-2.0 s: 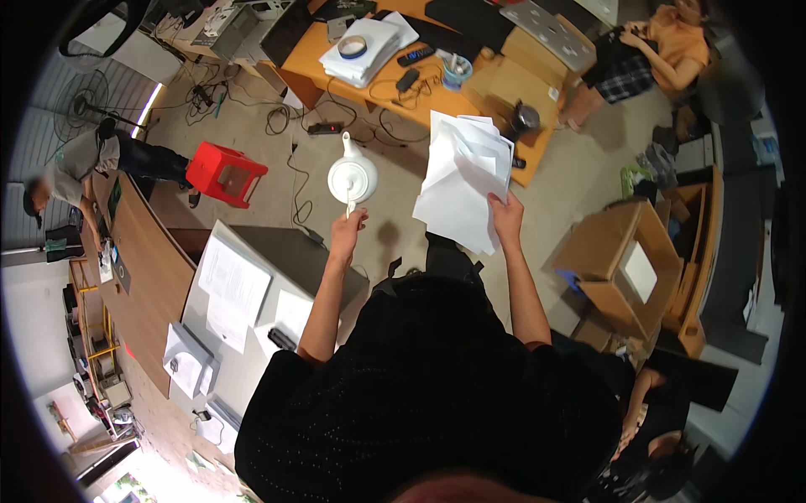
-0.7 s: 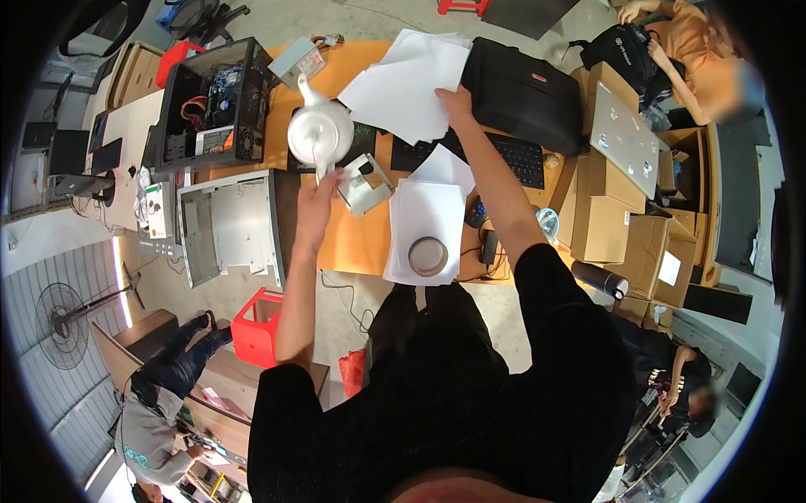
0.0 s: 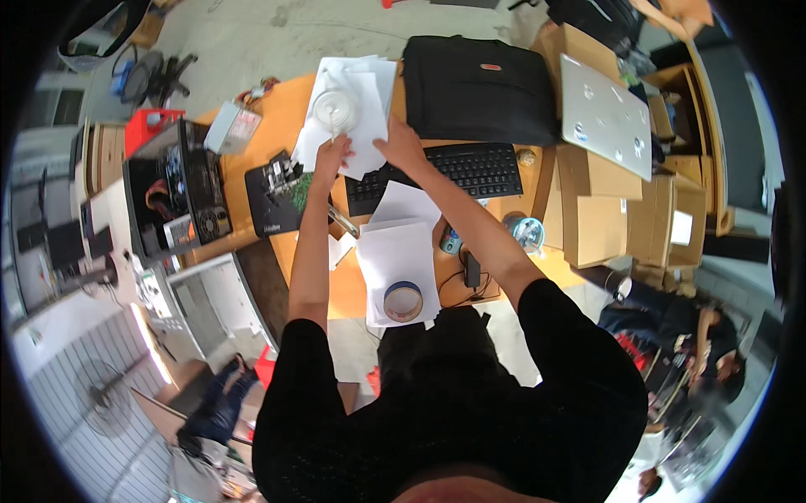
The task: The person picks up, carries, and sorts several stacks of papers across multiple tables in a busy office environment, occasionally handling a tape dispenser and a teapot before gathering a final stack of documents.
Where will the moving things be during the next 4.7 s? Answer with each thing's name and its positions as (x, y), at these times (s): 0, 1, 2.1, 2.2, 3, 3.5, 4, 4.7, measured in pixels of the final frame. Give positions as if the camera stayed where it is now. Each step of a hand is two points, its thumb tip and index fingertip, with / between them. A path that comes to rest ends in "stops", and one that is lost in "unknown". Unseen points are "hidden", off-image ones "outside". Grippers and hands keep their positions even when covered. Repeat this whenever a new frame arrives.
single printed sheet: hidden (486, 408) (486, 408) (486, 408) (486, 408) (488, 408) (533, 434) (547, 452)
left hand: (344, 135)/(352, 144) (462, 205)/(457, 199) (619, 317)/(619, 312) (612, 345)/(611, 339) (556, 370)/(557, 367) (564, 357)/(564, 354) (563, 383)/(561, 381) (558, 452)/(554, 451)
right hand: (377, 138)/(389, 124) (467, 374)/(464, 371) (552, 400)/(551, 396) (548, 400)/(547, 396) (489, 389)/(481, 388) (475, 387)/(467, 388) (529, 411)/(528, 411) (520, 443)/(513, 447)

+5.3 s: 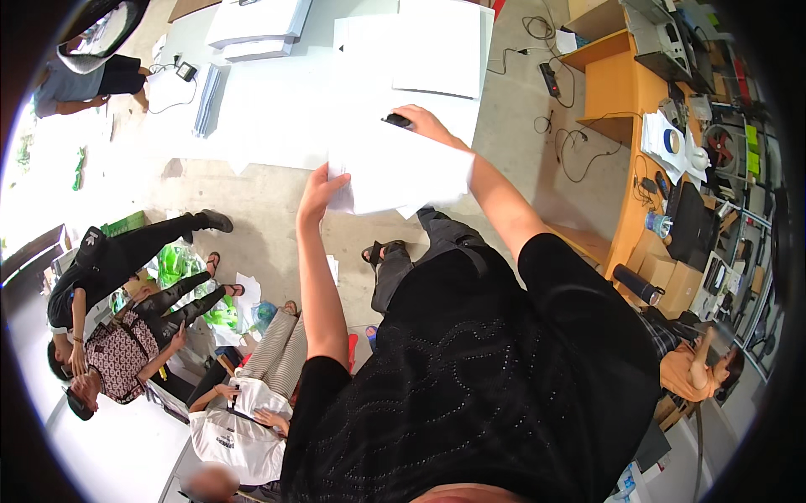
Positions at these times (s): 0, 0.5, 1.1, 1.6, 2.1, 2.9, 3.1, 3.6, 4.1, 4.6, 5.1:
single printed sheet: (398, 163) (400, 148) (415, 179) (406, 161) (408, 159) (418, 160) (409, 138) (409, 156) (409, 141) hidden hidden
loose stack of printed documents: (418, 204) (418, 204) (418, 204) (418, 204) (418, 204) (421, 163) (419, 148) (415, 161) (408, 146) (404, 148) (415, 142)
small black device with barcode label: (399, 121) (430, 112) (452, 106) (427, 110) (417, 115) (528, 74) (502, 93) (444, 129) (437, 119) (397, 155) (395, 139)
left hand: (346, 178)/(346, 165) (363, 155)/(355, 150) (361, 186)/(366, 167) (361, 187)/(371, 173) (366, 184)/(367, 178) (372, 148)/(367, 140) (365, 135)/(359, 128) (354, 128)/(354, 124) (361, 134)/(358, 119) (346, 163)/(330, 150) (343, 297)/(342, 296)
right hand: (400, 130)/(392, 112) (428, 127)/(431, 112) (455, 116)/(456, 107) (451, 136)/(441, 102) (428, 126)/(439, 106) (523, 78)/(529, 70) (500, 102)/(502, 93) (452, 136)/(456, 125) (458, 124)/(459, 104) (421, 171)/(403, 157) (421, 142)/(432, 115)

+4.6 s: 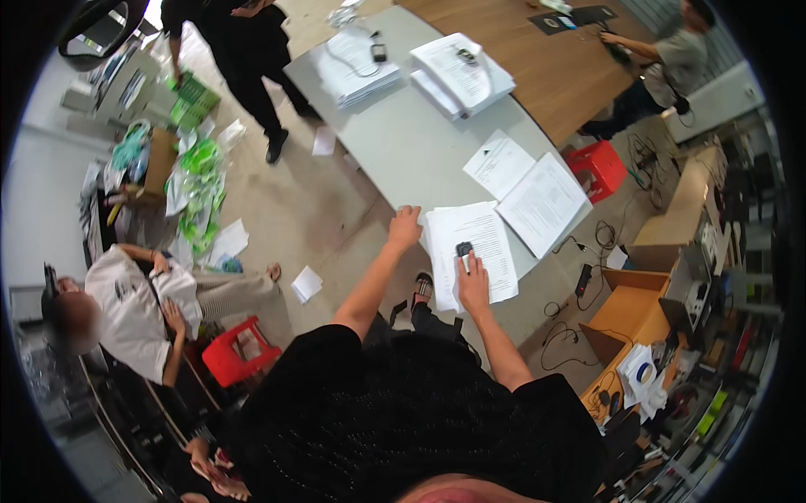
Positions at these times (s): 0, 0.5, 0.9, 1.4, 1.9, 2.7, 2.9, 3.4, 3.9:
loose stack of printed documents: (470, 254) (472, 254) (465, 246) (461, 252) (440, 191) (399, 149) (400, 145) (395, 137) (395, 137)
small black device with barcode label: (466, 255) (479, 245) (468, 236) (399, 134) stops
black power adapter with cable: (379, 53) (379, 53) (379, 53) (379, 53) (379, 53) (384, 45) (394, 34) (437, 144) (431, 90)
left hand: (419, 228)/(418, 209) (318, 315)/(317, 313) (290, 247)/(290, 245) (377, 191)/(385, 183) (388, 188)/(406, 176) (368, 166)/(378, 144) (366, 162)/(377, 139) (375, 134)/(376, 130) (369, 88)/(373, 74)
right hand: (464, 278)/(462, 259) (480, 259)/(503, 247) (463, 257)/(498, 250) (488, 282)/(511, 298) (467, 232)/(490, 239) (382, 58)/(398, 57) (391, 52)/(407, 47) (431, 156)/(451, 155) (428, 103)/(432, 114)

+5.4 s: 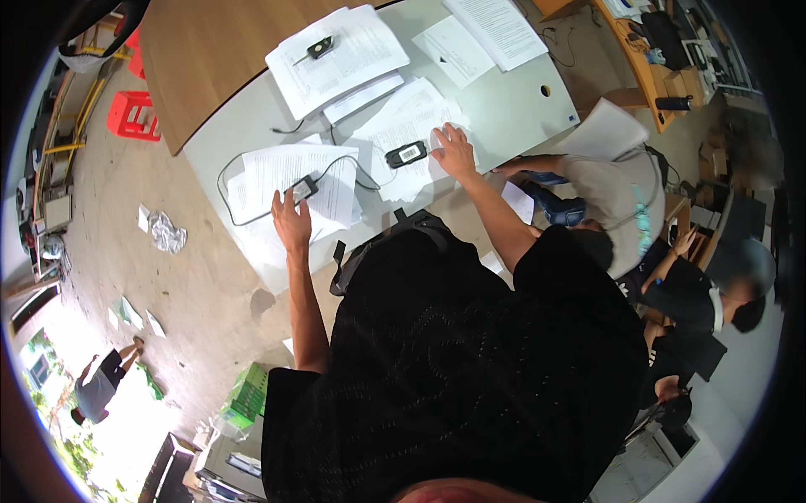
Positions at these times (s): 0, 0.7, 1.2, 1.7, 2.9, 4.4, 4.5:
left hand: (302, 201)/(290, 189) (332, 182)/(322, 158) (319, 192)/(318, 165) (325, 196)/(321, 174) (322, 192)/(318, 173) stops
right hand: (432, 155)/(436, 128) (439, 146)/(442, 129) (490, 59)/(502, 50) (472, 57)/(486, 39) (474, 51)/(482, 38) stops

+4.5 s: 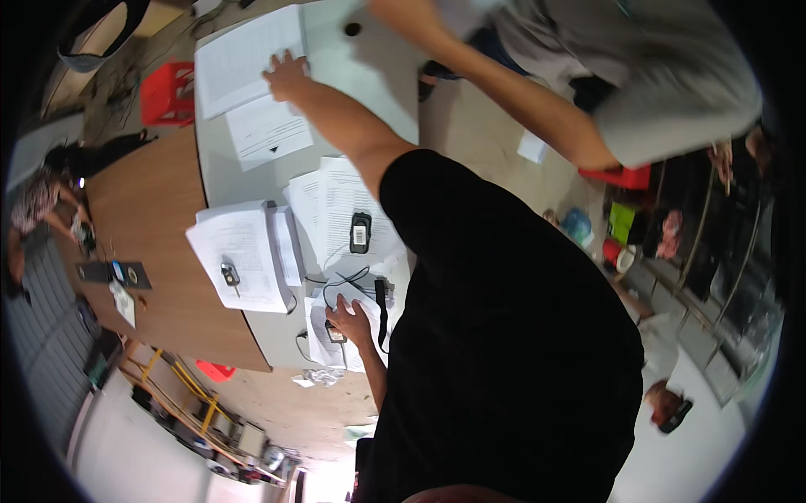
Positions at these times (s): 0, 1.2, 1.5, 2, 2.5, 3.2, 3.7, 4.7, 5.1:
loose stack of printed documents: (343, 219) (343, 219) (343, 219) (343, 219) (343, 219) (343, 219) (348, 221) (363, 229) (373, 222)
left hand: (355, 301)/(338, 295) (361, 300)/(344, 295) (361, 298)/(345, 294) (360, 296)/(345, 293) (354, 299)/(341, 296) (355, 312)/(335, 312) (352, 320)/(332, 321) (370, 322)/(354, 323) (361, 319)/(354, 319)
right hand: (272, 89)/(264, 72) (284, 90)/(275, 79) (293, 95)/(277, 79) (306, 95)/(293, 87) (305, 91)/(298, 78) (313, 95)/(309, 85) (365, 155)/(356, 140) (368, 177)/(361, 167) (396, 168)/(387, 159)

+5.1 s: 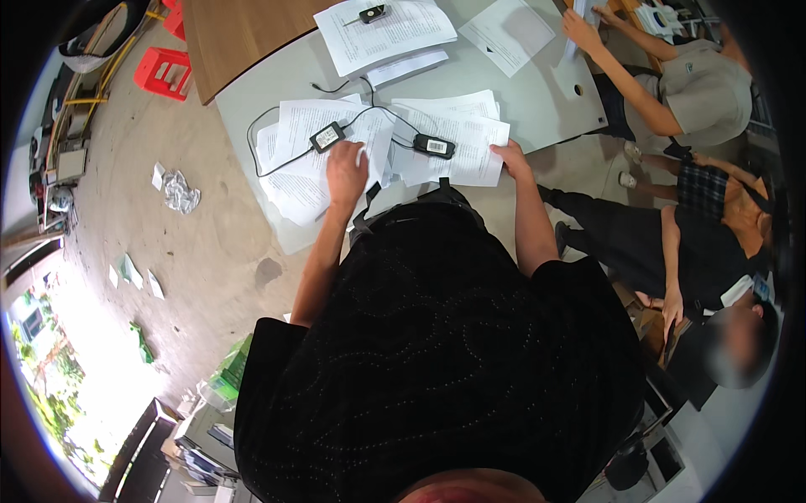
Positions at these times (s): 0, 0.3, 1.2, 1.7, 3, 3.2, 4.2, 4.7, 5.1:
loose stack of printed documents: (450, 140) (467, 153) (452, 136) (452, 132) (463, 121) (477, 124) (483, 133) (469, 135) (491, 107)
small black device with barcode label: (433, 146) (433, 146) (448, 147) (446, 147) (443, 139) (451, 146) (488, 138) (483, 159) (504, 127)
sheet with black triangle mark: (508, 33) (508, 33) (544, 114) (542, 114) hidden hidden hidden hidden hidden
left hand: (362, 155)/(361, 147) (408, 162)/(415, 151) (448, 163)/(457, 136) (445, 158)/(450, 134) (446, 149)/(448, 128) (452, 156)/(455, 136) (487, 143)/(496, 130) (448, 145)/(451, 124) (335, 155)/(323, 129)
right hand: (491, 147)/(491, 139) (503, 170)/(507, 161) (498, 145)/(502, 135) (500, 128)/(514, 106) (499, 126)/(506, 116) (519, 133)/(531, 124) (513, 160)/(513, 156) (493, 161)/(500, 156) (514, 135)/(520, 129)

